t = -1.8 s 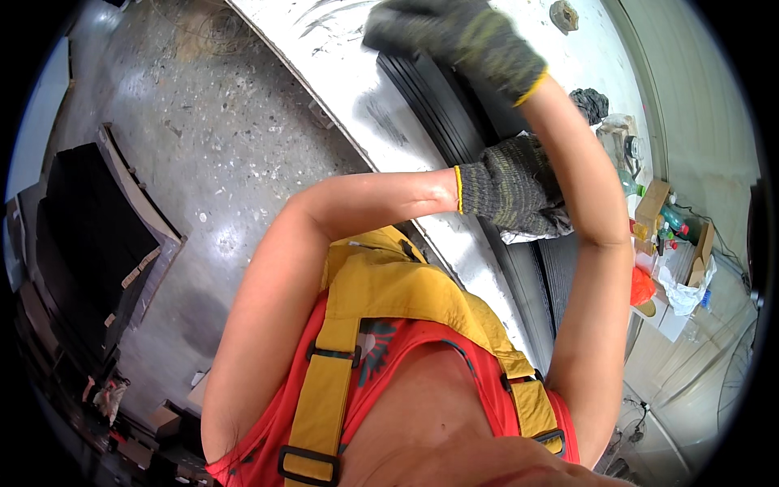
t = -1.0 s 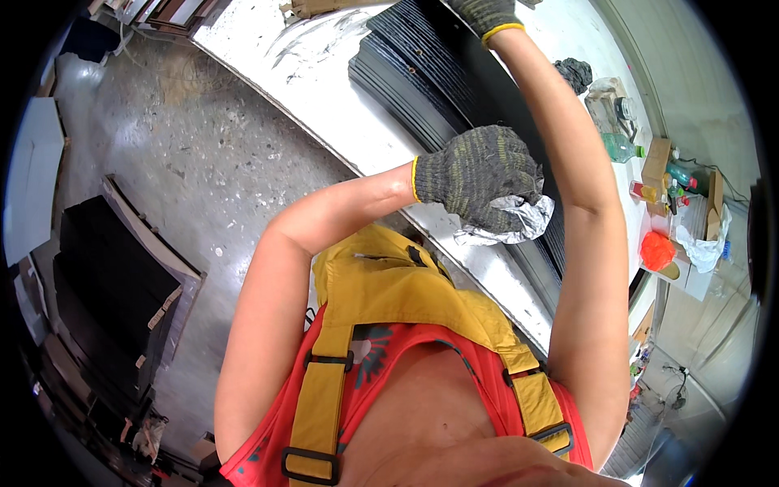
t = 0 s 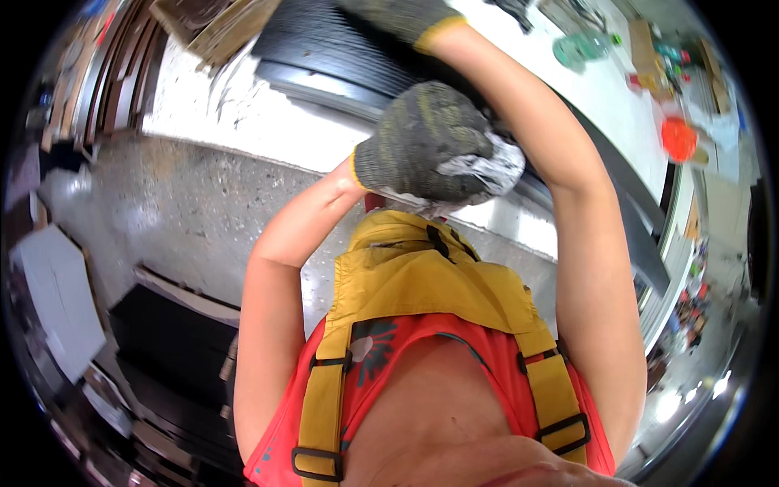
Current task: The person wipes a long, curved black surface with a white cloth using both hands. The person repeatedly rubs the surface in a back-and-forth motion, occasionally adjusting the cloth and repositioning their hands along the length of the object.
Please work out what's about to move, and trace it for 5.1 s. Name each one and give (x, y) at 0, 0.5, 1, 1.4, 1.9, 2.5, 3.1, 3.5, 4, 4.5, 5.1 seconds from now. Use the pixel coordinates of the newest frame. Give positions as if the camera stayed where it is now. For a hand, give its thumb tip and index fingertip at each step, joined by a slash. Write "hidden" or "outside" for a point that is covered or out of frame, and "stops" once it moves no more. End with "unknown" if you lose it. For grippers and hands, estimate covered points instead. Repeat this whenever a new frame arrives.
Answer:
crumpled white cloth: (489, 168) (486, 173) (472, 174) (472, 150) (542, 174) (289, 191) (228, 219) (212, 198) (166, 191) (141, 149) (162, 111)
black sponge block: hidden (568, 102) (613, 172) (618, 149) (559, 74) (270, 124) (206, 156) (175, 143) (126, 169) (127, 121) (150, 81)
brown stained plastic jar: (195, 12) (195, 12) (195, 12) (195, 12) (195, 12) (195, 12) (195, 12) (195, 12) (195, 12) outside (163, 14)
left hand: (461, 180)/(483, 147) (468, 185)/(486, 154) (452, 184)/(471, 152) (470, 125)/(469, 89) (560, 141)/(535, 60) (284, 146)/(247, 103) (222, 172)/(193, 140) (194, 156)/(172, 132) (136, 174)/(126, 168) (134, 131)/(119, 126) (153, 94)/(142, 87)
right hand: outside (560, 108)/(567, 92) (607, 170)/(620, 166) (637, 158)/(615, 136) (560, 106)/(551, 76) (361, 70)/(332, 41) (209, 118)/(203, 110) (223, 47)/(213, 59) (154, 137)/(149, 132) outside outside

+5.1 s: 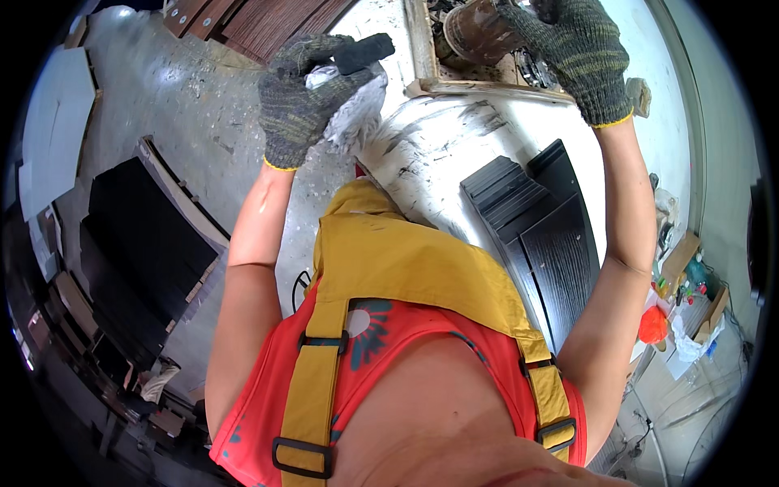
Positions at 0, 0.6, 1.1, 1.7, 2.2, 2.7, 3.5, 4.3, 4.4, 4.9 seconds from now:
crumpled white cloth: (357, 110) (365, 118) (364, 126) (376, 129) (376, 140) (378, 132) (400, 112) (426, 92) (430, 88) (442, 90)
black sponge block: (363, 52) (376, 63) (374, 69) (386, 75) (389, 87) (386, 80) (415, 67) (448, 26) (452, 22) (465, 27)
brown stained plastic jar: (484, 29) (489, 28) (657, 70) (610, 137) (629, 151) stops
paint-coated brush: hidden hidden hidden hidden hidden (562, 60) (489, 31) (504, 40) stops
left hand: (357, 75)/(344, 46) (371, 83)/(364, 61) (373, 90)/(361, 64) (383, 96)/(374, 71) (382, 108)/(379, 81) (387, 102)/(385, 77) (400, 79)/(397, 46) (447, 44)/(437, 15) (453, 42)/(444, 14) (460, 42)/(447, 15)

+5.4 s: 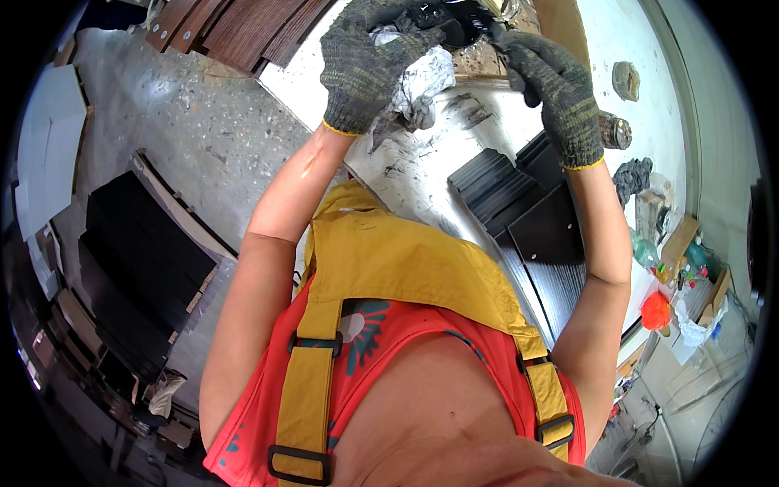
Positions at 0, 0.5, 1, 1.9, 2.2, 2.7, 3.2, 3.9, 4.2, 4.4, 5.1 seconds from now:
crumpled white cloth: (420, 83) (425, 83) (423, 88) (429, 96) (431, 96) (433, 97) (431, 102) (437, 107) (434, 109) (437, 110) (438, 115)
black sponge block: (426, 17) (420, 21) (420, 26) (425, 30) (429, 38) (435, 38) (447, 41) (434, 38) (438, 40) (446, 42) (451, 38)
paint-coated brush: (480, 27) (479, 27) (480, 28) (494, 25) (468, 48) (483, 40) (508, 35) (477, 52) (494, 45) (496, 34) (491, 59)
left hand: (430, 33)/(417, 9) (426, 38)/(407, 10) (426, 43)/(405, 12) (431, 48)/(406, 19) (434, 50)/(415, 24) (439, 50)/(427, 25) (441, 50)/(433, 24) (444, 61)/(425, 32) (427, 63)/(414, 34) (443, 63)/(421, 33) (449, 66)/(428, 38)
right hand: (517, 54)/(502, 42) (521, 61)/(504, 43) (514, 59)/(497, 45) (523, 68)/(509, 44) (504, 73)/(490, 53) (520, 78)/(505, 51) (543, 74)/(528, 53) (522, 88)/(510, 56) (535, 75)/(521, 63) (528, 76)/(513, 54) (533, 92)/(519, 67)

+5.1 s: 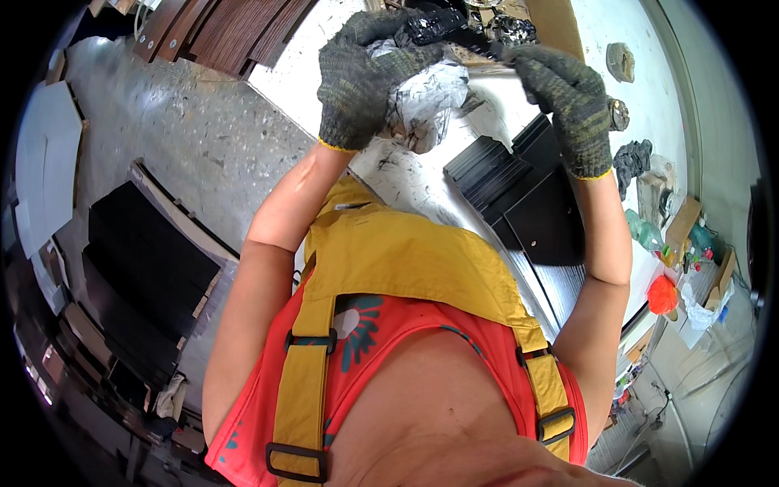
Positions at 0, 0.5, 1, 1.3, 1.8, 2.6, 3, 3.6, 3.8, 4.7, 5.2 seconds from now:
crumpled white cloth: (426, 103) (417, 102) (419, 105) (417, 104) (420, 120) (428, 129) (427, 130) (432, 115) (434, 113) (430, 112) (435, 120)
black sponge block: (435, 26) (417, 29) (416, 44) (424, 47) (426, 34) (439, 47) (444, 51) (434, 47) (437, 45) (441, 47) (442, 55)
paint-coated brush: (477, 44) (501, 29) (475, 47) (491, 41) (506, 42) (482, 40) (501, 32) (489, 44) (480, 51) (510, 55) (487, 73)
left hand: (433, 53)/(410, 27) (422, 62)/(410, 29) (418, 67)/(407, 33) (419, 71)/(402, 33) (424, 66)/(427, 43) (436, 102)/(448, 71) (438, 105)/(451, 70) (427, 79)/(435, 61) (429, 79)/(435, 57) (435, 81)/(417, 48) (435, 83)/(419, 52)
right hand: (523, 75)/(507, 51) (544, 71)/(520, 48) (522, 72)/(508, 53) (520, 76)/(505, 55) (529, 71)/(513, 41) (510, 67)/(507, 41) (533, 63)/(532, 39) (532, 76)/(520, 59) (525, 78)/(511, 59) (539, 86)/(525, 65) (525, 92)/(506, 66)

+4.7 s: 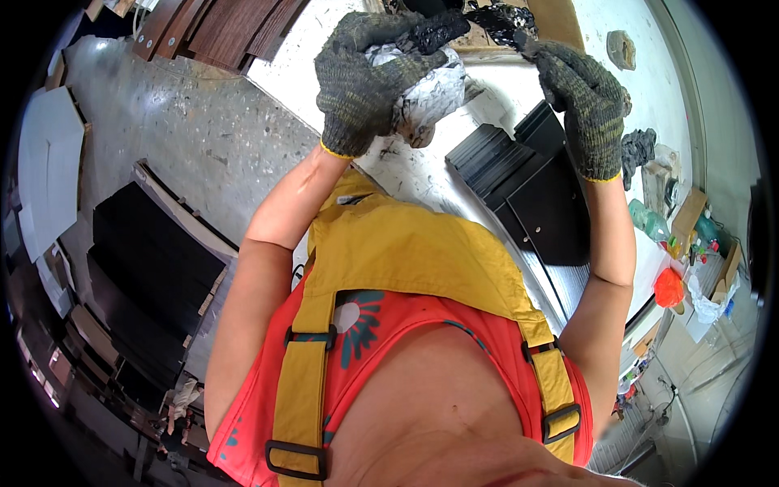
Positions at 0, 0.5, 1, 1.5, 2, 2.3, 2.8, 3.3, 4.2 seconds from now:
crumpled white cloth: (428, 97) (434, 105) (426, 104) (386, 120) (365, 136) (358, 144) (345, 168) (362, 189) (466, 293)
black sponge block: (437, 33) (438, 41) (424, 47) (375, 66) (340, 78) (333, 84) (316, 115) (332, 115) (618, 278)
brown stained plastic jar: (626, 103) (626, 103) (626, 103) (626, 103) (589, 97) (627, 109) (432, 3) (452, 10) (452, 10)
paint-coated brush: (502, 29) (480, 51) (477, 34) (520, 17) (506, 17) (506, 17) hidden hidden hidden
left hand: (432, 67)/(413, 35) (432, 68)/(415, 38) (423, 71)/(408, 40) (380, 90)/(365, 64) (344, 102)/(344, 80) (335, 111)/(338, 83) (324, 136)/(329, 105) (344, 149)/(350, 104) (466, 272)/(474, 239)
right hand: (537, 68)/(523, 48) (524, 76)/(503, 50) (523, 61)/(506, 43) (530, 21)/(537, 25) (602, 74)/(620, 63) (635, 86)/(650, 75) outside (505, 137)/(509, 87) (591, 291)/(610, 273)

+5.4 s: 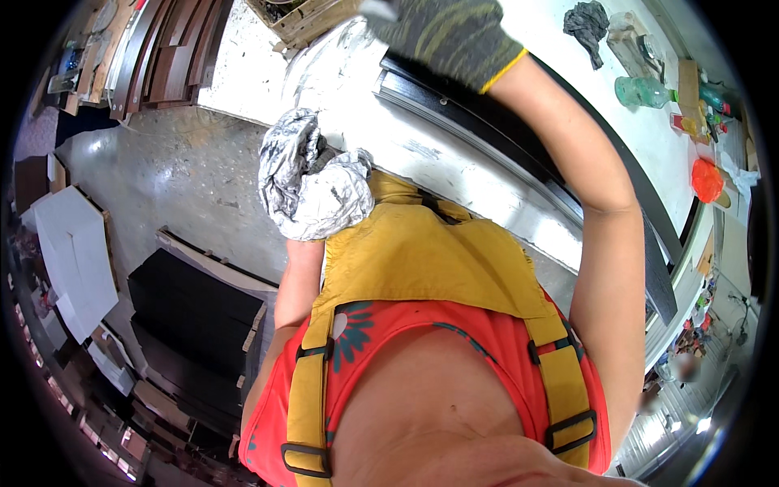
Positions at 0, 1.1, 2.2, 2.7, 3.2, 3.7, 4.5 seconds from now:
crumpled white cloth: (312, 180) (407, 45) (450, 111) (460, 118) (461, 118) (444, 115) (427, 107)
black sponge block: (380, 12) (558, 62) (583, 69) (457, 2) (504, 30) (581, 100) (544, 64)
left hand: (339, 146)/(307, 117) (412, 6)/(411, 2) (413, 117)/(445, 97) (416, 121)/(448, 115) (413, 120)/(446, 115) (410, 119)/(431, 111) (398, 119)/(415, 107)
right hand: (384, 14)/(405, 1) (568, 75)/(570, 54) (605, 62)/(587, 54) outside (503, 25)/(511, 35) (574, 95)/(582, 109) (547, 65)/(556, 74)

